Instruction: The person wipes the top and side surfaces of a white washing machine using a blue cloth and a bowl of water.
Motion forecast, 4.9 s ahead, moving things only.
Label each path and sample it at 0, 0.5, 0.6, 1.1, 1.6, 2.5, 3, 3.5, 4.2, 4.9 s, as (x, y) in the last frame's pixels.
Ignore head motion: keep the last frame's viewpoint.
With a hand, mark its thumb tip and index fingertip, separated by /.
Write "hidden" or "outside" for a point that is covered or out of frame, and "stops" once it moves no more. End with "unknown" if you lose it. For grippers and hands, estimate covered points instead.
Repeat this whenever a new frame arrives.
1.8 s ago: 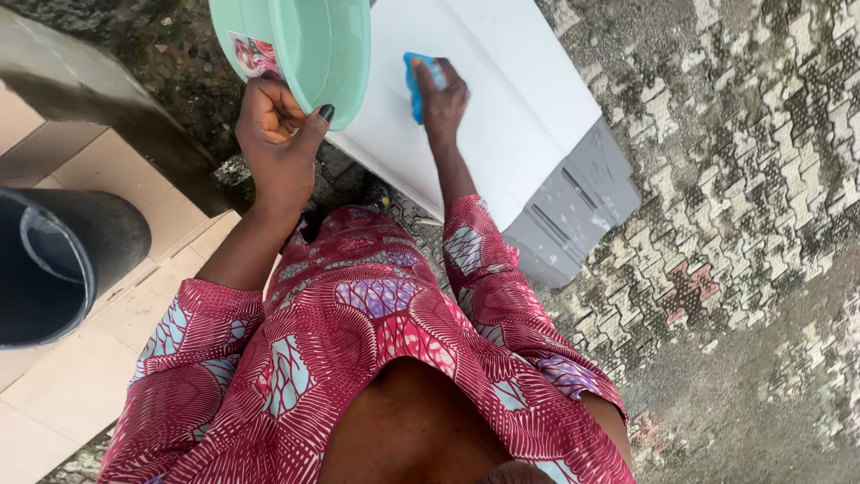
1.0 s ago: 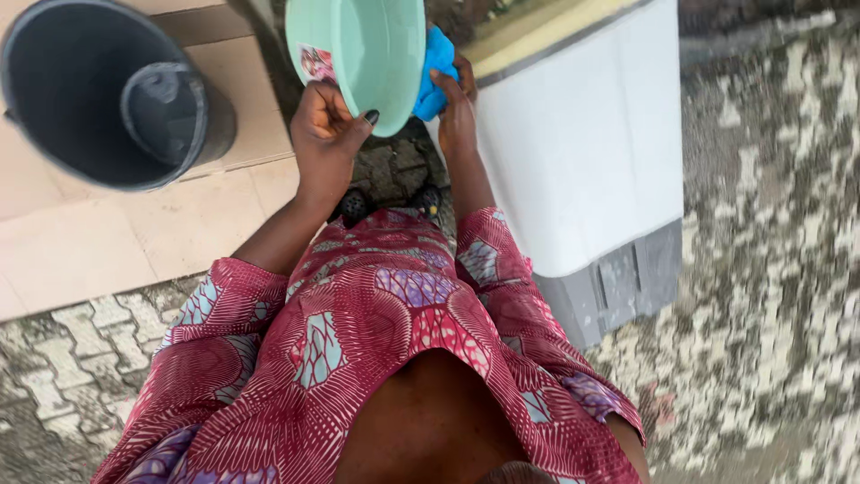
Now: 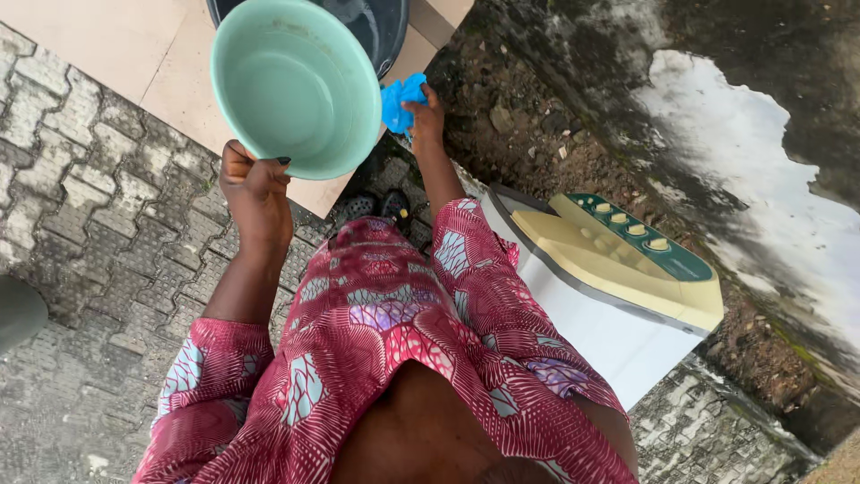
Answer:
mint green plastic bowl: (296, 89) (282, 103) (274, 101) (260, 124) (232, 159) outside outside outside outside outside
blue cloth: (400, 102) (385, 114) (382, 109) (379, 102) stops
left hand: (276, 163)/(260, 162) (274, 169)/(258, 168) (266, 168)/(251, 169) (252, 194)/(237, 196) (229, 239)/(211, 239) outside outside outside outside outside
right hand: (403, 105)/(420, 85) (378, 115)/(395, 95) (377, 112)/(392, 94) (390, 121)/(391, 110) (310, 156)/(300, 152) outside outside outside outside outside

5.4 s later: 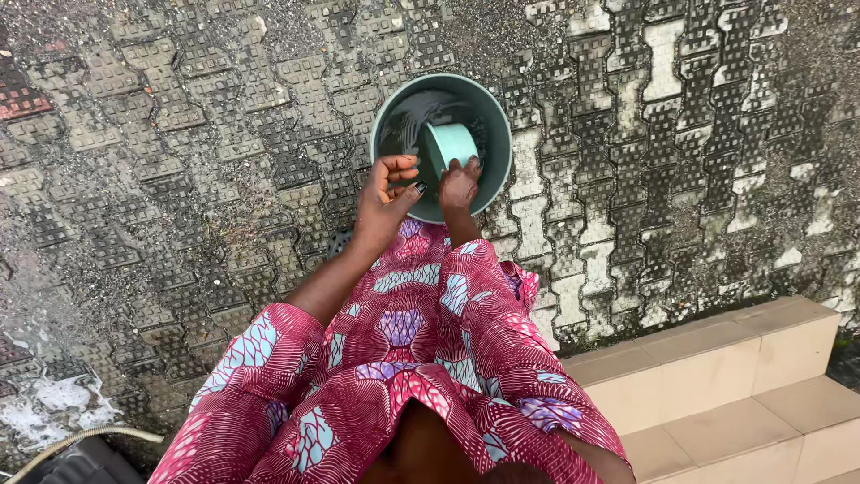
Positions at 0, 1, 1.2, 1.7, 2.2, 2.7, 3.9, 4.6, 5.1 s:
mint green plastic bowl: (450, 148) (398, 177) (346, 206) (181, 312) outside outside outside outside outside
left hand: (417, 192)/(409, 163) (344, 262)/(321, 219) (232, 307)/(184, 275) outside outside outside outside outside outside
right hand: (445, 172)/(452, 169) (457, 223)/(465, 205) (439, 256)/(434, 237) (301, 288)/(304, 285) outside/(97, 483) outside outside outside outside

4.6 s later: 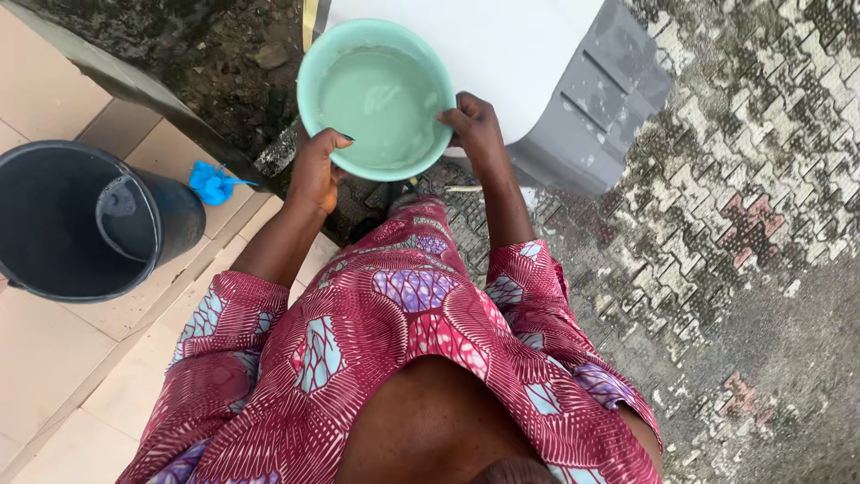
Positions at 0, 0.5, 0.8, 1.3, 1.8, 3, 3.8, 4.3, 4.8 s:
mint green plastic bowl: (376, 100) outside outside outside outside outside outside outside outside
left hand: (340, 139)/(333, 112) outside outside outside outside outside outside outside outside
right hand: (443, 111)/(440, 115) outside outside outside (371, 10)/outside (497, 4)/outside outside outside outside

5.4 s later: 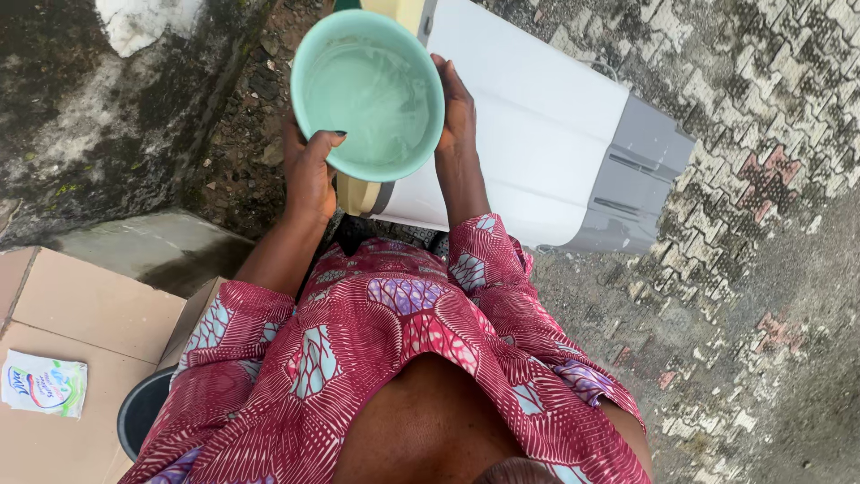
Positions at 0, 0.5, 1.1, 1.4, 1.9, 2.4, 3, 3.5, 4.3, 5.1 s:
mint green plastic bowl: (367, 95) (440, 137) (494, 174) (529, 189) (578, 212) (618, 218) (632, 236) (605, 232) (529, 168) (613, 140)
left hand: (334, 138)/(309, 97) (412, 166)/(372, 123) (471, 207)/(445, 173) (505, 220)/(477, 188) (557, 236)/(526, 194) (603, 226)/(575, 185) (616, 256)/(588, 221) (584, 257)/(556, 226) (515, 190)/(471, 152) (603, 159)/(554, 133)
right hand: (451, 63)/(436, 60) (498, 118)/(482, 114) (509, 171)/(507, 161) (499, 211)/(528, 191) (569, 201)/(582, 196) (624, 203)/(614, 192) (641, 218)/(622, 208) (614, 208)/(599, 198) (549, 147)/(544, 159) (677, 123)/(659, 132)

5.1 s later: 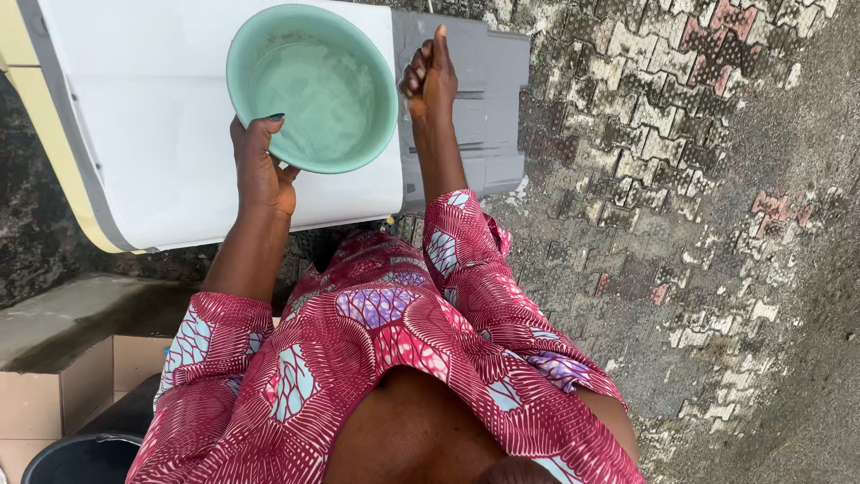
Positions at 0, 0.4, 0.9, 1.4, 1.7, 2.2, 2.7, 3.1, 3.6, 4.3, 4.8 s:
mint green plastic bowl: (312, 89) (357, 98) (362, 106) (327, 126) (297, 133) (292, 100) (238, 82) (182, 93) (260, 115) (412, 166) (469, 178)
left hand: (276, 122)/(249, 103) (329, 124)/(280, 87) (330, 134)/(298, 116) (291, 162)/(262, 133) (248, 167)/(246, 145) (220, 138)/(193, 111) (209, 108)/(175, 74) (149, 95)/(156, 87) (151, 111)/(170, 113) (336, 130)/(345, 152) (397, 142)/(408, 145)
right hand: (438, 31)/(424, 50) (433, 79)/(420, 89) (476, 64)/(475, 54) (414, 96)/(389, 101) (372, 111)/(354, 110) (317, 113)/(351, 64) (261, 94)/(305, 54) (202, 110)/(259, 47) (293, 128)/(322, 103) (443, 189)/(476, 165) (490, 201)/(531, 168)

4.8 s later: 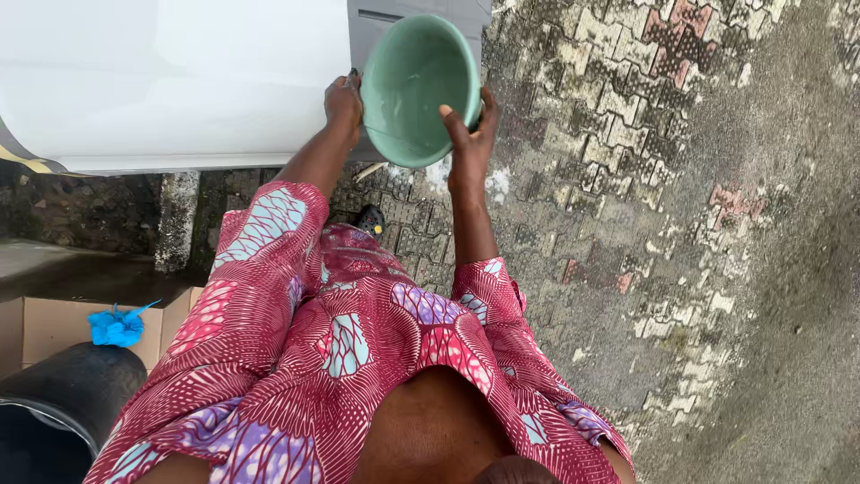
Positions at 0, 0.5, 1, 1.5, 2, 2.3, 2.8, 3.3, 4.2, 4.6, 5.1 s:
mint green plastic bowl: (421, 91) (447, 90) (341, 81) (279, 59) (167, 31) (185, 15) (103, 6) outside (229, 41) (394, 116) (458, 192)
left hand: (353, 78)/(365, 82) (364, 72)/(372, 72) (246, 65)/(265, 82) (147, 49)/(180, 61) (107, 27)/(133, 44) (70, 19)/(103, 45) (56, 40)/(72, 34) (29, 14)/(52, 13) (226, 37)/(257, 46) (310, 82)/(316, 78) (404, 141)/(411, 135)
right hand: (441, 114)/(488, 88) (462, 108)/(509, 94) (384, 89)/(404, 82) (296, 78)/(362, 56) (204, 42)/(264, 22) (193, 34)/(273, 6) (133, 8)/outside outside (220, 99)/(266, 51) (397, 145)/(462, 134) (491, 237)/(491, 222)

